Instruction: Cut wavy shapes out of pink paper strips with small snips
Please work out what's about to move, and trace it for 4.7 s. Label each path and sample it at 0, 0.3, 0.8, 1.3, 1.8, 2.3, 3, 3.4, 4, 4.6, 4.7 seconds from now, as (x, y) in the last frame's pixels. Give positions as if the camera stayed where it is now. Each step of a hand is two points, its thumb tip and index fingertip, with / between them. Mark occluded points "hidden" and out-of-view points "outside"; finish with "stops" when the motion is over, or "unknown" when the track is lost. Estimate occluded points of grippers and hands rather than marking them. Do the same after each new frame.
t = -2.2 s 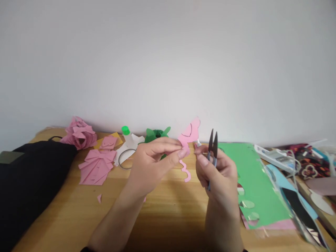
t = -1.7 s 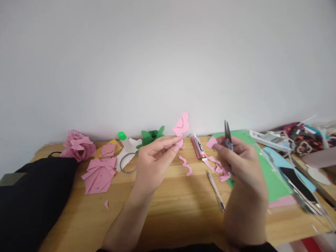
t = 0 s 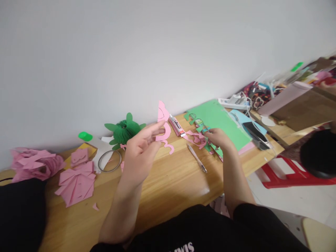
small black-bladed snips: (206, 131) (205, 131) (207, 129) (197, 130) (165, 113) (159, 122) (179, 107) (156, 136) (150, 130) stops
pink wavy paper cutout: (164, 121) (164, 121) (164, 120) (162, 120) (141, 105) (135, 129) (152, 128) (126, 110) (139, 113) stops
left hand: (161, 139)/(166, 122) (162, 138)/(166, 121) (161, 139)/(166, 121) (159, 139)/(164, 120) (146, 139)/(151, 144) (122, 122)/(118, 113) (140, 130)/(138, 125) (120, 124)/(117, 128) (130, 124)/(128, 130) stops
right hand: (200, 133)/(204, 139) (200, 133)/(203, 138) (203, 133)/(201, 136) (194, 136)/(195, 136) (151, 115)/(155, 123) (146, 132)/(154, 138) (163, 111)/(168, 120) (158, 139)/(155, 146) (147, 121)/(151, 142) stops

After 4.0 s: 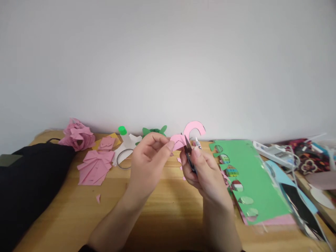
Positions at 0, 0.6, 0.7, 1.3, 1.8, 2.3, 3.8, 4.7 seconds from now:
pink wavy paper cutout: (186, 135) (186, 136) (186, 136) (186, 136) (186, 137) (186, 139) (191, 142) (191, 142)
left hand: (173, 141)/(170, 147) (174, 142)/(171, 148) (174, 141)/(172, 148) (174, 142)/(171, 150) (175, 143)/(175, 146) (176, 143)/(177, 147) (181, 149)/(187, 144) (181, 148)/(186, 145)
right hand: (191, 146)/(183, 165) (191, 145)/(184, 166) (191, 145)/(184, 166) (192, 145)/(184, 166) (192, 145)/(185, 167) (190, 148)/(187, 171) stops

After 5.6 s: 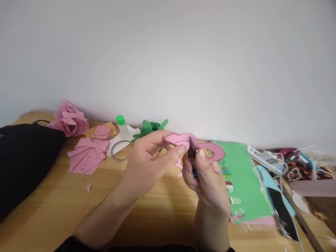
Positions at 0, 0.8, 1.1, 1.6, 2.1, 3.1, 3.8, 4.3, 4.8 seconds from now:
small black-bladed snips: (193, 156) (193, 156) (192, 156) (187, 159) (201, 168) (201, 167) (200, 163) stops
pink wavy paper cutout: (196, 142) (195, 143) (195, 143) (188, 137) (185, 140) (191, 147) (192, 146) (191, 146) (189, 145)
left hand: (184, 145)/(190, 144) (185, 146)/(190, 143) (183, 145)/(187, 147) (176, 137)/(176, 139) (177, 140)/(174, 144) (188, 151)/(195, 152) (190, 152)/(196, 144) (190, 152)/(195, 146) (190, 150)/(184, 157)
right hand: (197, 149)/(189, 172) (197, 148)/(189, 173) (196, 148)/(189, 172) (192, 150)/(184, 174) (208, 157)/(194, 182) (204, 154)/(192, 181) (204, 152)/(195, 183) (204, 152)/(196, 183) (202, 154)/(199, 187)

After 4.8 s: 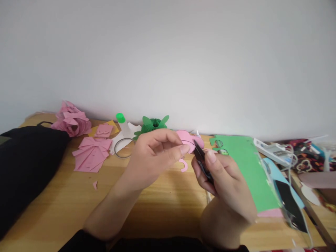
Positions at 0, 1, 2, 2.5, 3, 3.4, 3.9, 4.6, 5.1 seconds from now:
small black-bladed snips: (202, 160) (201, 160) (199, 161) (199, 161) (198, 161) (198, 162) (198, 162) (196, 162) (195, 163)
pink wavy paper cutout: (191, 141) (190, 138) (190, 142) (190, 142) (190, 143) (189, 146) (190, 147) (187, 152) (186, 155)
left hand: (192, 146)/(185, 153) (192, 146)/(187, 150) (191, 149)/(188, 156) (190, 150)/(185, 157) (190, 150)/(186, 158) (191, 153)/(186, 161) (189, 154)/(186, 160) (184, 157)/(184, 164) (183, 157)/(183, 167)
right hand: (205, 149)/(203, 184) (201, 150)/(198, 180) (199, 153)/(202, 182) (199, 153)/(202, 183) (198, 154)/(202, 181) (198, 156)/(202, 183) (199, 156)/(202, 182) (196, 159)/(203, 184) (195, 161)/(205, 185)

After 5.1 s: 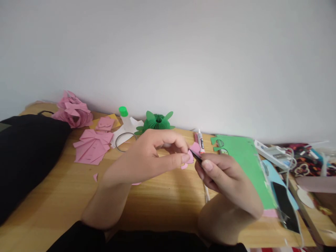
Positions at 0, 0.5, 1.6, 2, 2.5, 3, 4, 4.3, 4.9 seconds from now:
small black-bladed snips: (199, 161) (198, 160) (232, 149) (232, 173) (206, 180) (201, 181) (187, 151) (190, 151) (190, 154)
pink wavy paper cutout: (191, 153) (192, 154) (198, 142) (210, 155) (193, 177) (186, 188) (182, 158) stops
left hand: (188, 154)/(187, 164) (190, 157)/(185, 163) (192, 148)/(200, 150) (202, 160)/(203, 158) (188, 176)/(191, 175) (185, 182)/(183, 184) (179, 159)/(177, 153) (179, 158)/(177, 154) (178, 157)/(178, 156)
right hand: (200, 159)/(208, 183) (201, 160)/(212, 184) (210, 149)/(211, 154) (223, 171)/(226, 178) (197, 178)/(194, 178) (189, 179)/(189, 185) (180, 152)/(181, 149) (182, 152)/(184, 150) (182, 155)/(183, 154)

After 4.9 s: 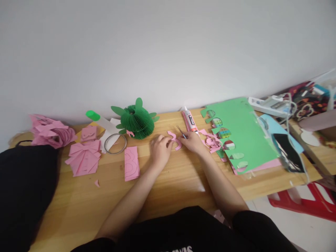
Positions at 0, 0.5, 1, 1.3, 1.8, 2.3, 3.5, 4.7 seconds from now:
small black-bladed snips: (183, 134) (182, 134) (184, 134) (185, 131) (190, 137) (173, 143) (188, 106) (160, 123)
pink paper strip with drawn waves: (131, 163) (131, 163) (131, 163) (130, 160) (130, 163) (118, 165) (130, 105) (96, 107)
left hand: (172, 141)/(172, 140) (173, 140)/(170, 137) (123, 157)/(122, 156) (138, 160)/(124, 151) (132, 161)/(128, 157) (122, 157)/(121, 140) (147, 116)/(151, 129) (136, 107)/(133, 114)
right hand: (176, 138)/(177, 136) (174, 138)/(175, 136) (177, 137)/(179, 141) (178, 135)/(180, 138) (180, 139)/(185, 142) (164, 145)/(167, 152) (161, 108)/(168, 119) (161, 111)/(157, 137)

